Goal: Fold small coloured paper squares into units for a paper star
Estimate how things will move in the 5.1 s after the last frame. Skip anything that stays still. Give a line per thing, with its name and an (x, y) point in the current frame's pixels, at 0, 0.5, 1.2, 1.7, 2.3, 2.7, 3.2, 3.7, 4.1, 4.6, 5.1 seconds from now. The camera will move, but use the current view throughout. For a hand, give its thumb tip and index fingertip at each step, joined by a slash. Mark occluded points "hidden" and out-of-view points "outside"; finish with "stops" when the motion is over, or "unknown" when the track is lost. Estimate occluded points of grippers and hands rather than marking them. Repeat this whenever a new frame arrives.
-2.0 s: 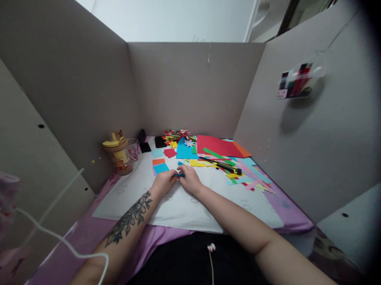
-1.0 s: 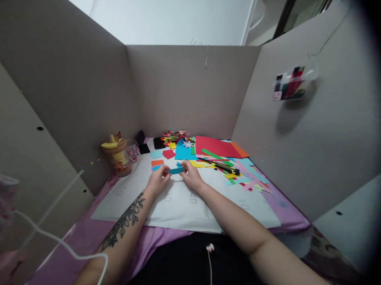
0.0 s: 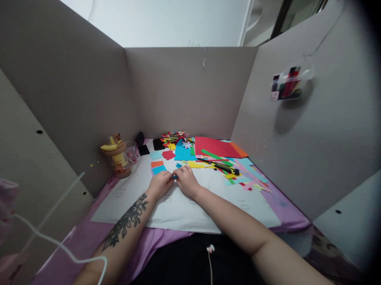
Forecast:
small blue paper square: (174, 177) (175, 174) (173, 170) (173, 174) (172, 176) (178, 170) (177, 173) (173, 184) stops
left hand: (172, 180)/(175, 179) (171, 178)/(170, 180) (168, 174)/(167, 178) (172, 178)/(172, 174) (167, 178)/(169, 176) (174, 172)/(177, 168) (173, 181)/(171, 176) (168, 185)/(173, 177) (171, 192)/(176, 191) stops
right hand: (178, 179)/(172, 175) (183, 173)/(178, 170) (186, 170)/(181, 169) (179, 175)/(177, 177) (174, 183)/(173, 185) (178, 181)/(176, 182) (181, 177)/(179, 178) (179, 184)/(176, 185) (179, 183)/(177, 185) (180, 181)/(180, 183) (179, 178)/(178, 180)

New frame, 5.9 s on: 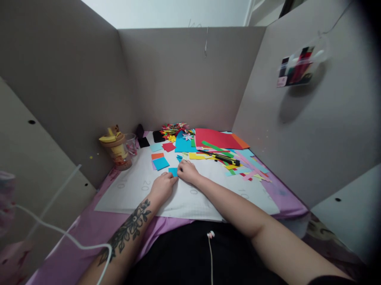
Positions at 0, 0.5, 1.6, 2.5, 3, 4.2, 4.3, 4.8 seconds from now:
left hand: (173, 182)/(178, 181) (174, 182)/(177, 182) (166, 177)/(173, 174) (171, 176)/(174, 177) (172, 174)/(171, 177) (173, 174)/(172, 176) (173, 174)/(171, 176) (170, 173)/(172, 171)
right hand: (179, 170)/(179, 172) (179, 170)/(178, 172) (184, 173)/(178, 175) (181, 179)/(176, 181) (182, 179)/(177, 182) (183, 179)/(176, 179) (183, 179)/(175, 180) (180, 179)/(173, 180)

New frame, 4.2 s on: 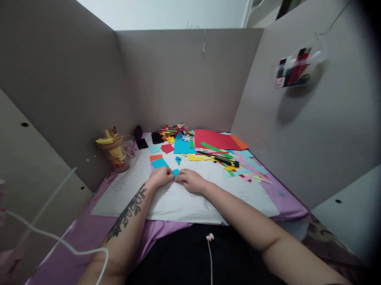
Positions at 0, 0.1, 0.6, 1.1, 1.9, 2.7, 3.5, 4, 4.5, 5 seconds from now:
small blue paper square: (176, 173) (176, 173) (174, 174) (175, 175) (173, 175) (181, 175) (173, 166) (175, 172) stops
left hand: (172, 176)/(170, 178) (172, 176)/(170, 178) (169, 175)/(171, 173) (168, 175)/(172, 175) (166, 174)/(173, 171) (178, 171)/(176, 169) (170, 171)/(171, 166) (174, 181)/(179, 176) (175, 182)/(179, 178) (176, 183)/(178, 184)
right hand: (182, 181)/(174, 182) (181, 181)/(174, 182) (179, 181)/(172, 182) (185, 178)/(180, 182) (183, 179)/(176, 181) (182, 168)/(180, 163) (173, 174)/(171, 174) (178, 176)/(177, 177) stops

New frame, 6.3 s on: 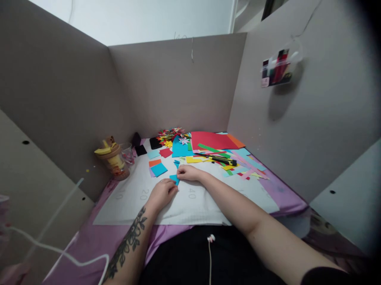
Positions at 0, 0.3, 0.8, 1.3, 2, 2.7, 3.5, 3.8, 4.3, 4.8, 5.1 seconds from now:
left hand: (177, 188)/(178, 191) (176, 188)/(178, 190) (171, 189)/(180, 188) (172, 188)/(180, 185) (172, 188)/(179, 183) (173, 188)/(180, 187) (175, 190)/(181, 189) (176, 191)/(181, 189) (174, 192)/(177, 185) (173, 191)/(176, 186) (165, 189)/(166, 180)
right hand: (178, 177)/(178, 179) (178, 177)/(177, 178) (177, 176)/(177, 177) (177, 176)/(176, 177) (176, 176)/(176, 177) (176, 176)/(176, 178) (176, 177)/(176, 176) (177, 174)/(178, 169) (181, 170)/(176, 169) (177, 180)/(173, 182) (176, 180)/(173, 181)

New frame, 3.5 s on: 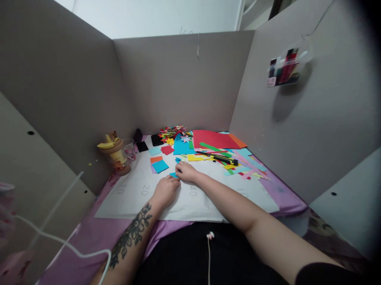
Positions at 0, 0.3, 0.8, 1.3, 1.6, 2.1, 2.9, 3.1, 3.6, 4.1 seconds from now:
left hand: (176, 186)/(181, 186) (177, 188)/(181, 186) (175, 188)/(178, 182) (174, 187)/(177, 182) (166, 185)/(168, 176) (164, 180)/(170, 172) (166, 176)/(165, 166) (166, 177)/(172, 169) (170, 178)/(172, 179) (173, 175)/(172, 178)
right hand: (177, 174)/(177, 173) (178, 171)/(179, 166) (182, 167)/(177, 166) (178, 177)/(174, 179) (177, 176)/(174, 178) (178, 176)/(173, 177) (179, 176)/(173, 178) (179, 176)/(173, 178) (180, 180)/(173, 181) (180, 183)/(175, 185)

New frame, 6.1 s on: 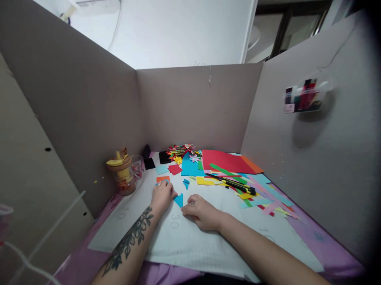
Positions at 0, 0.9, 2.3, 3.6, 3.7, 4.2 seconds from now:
left hand: (176, 194)/(172, 191) (179, 201)/(180, 199) (185, 198)/(181, 189) (182, 199)/(182, 199) stops
right hand: (191, 216)/(185, 219) (192, 215)/(186, 217) (188, 199)/(189, 203) (191, 199)/(188, 201) (191, 199)/(188, 200) (189, 201)/(187, 201)

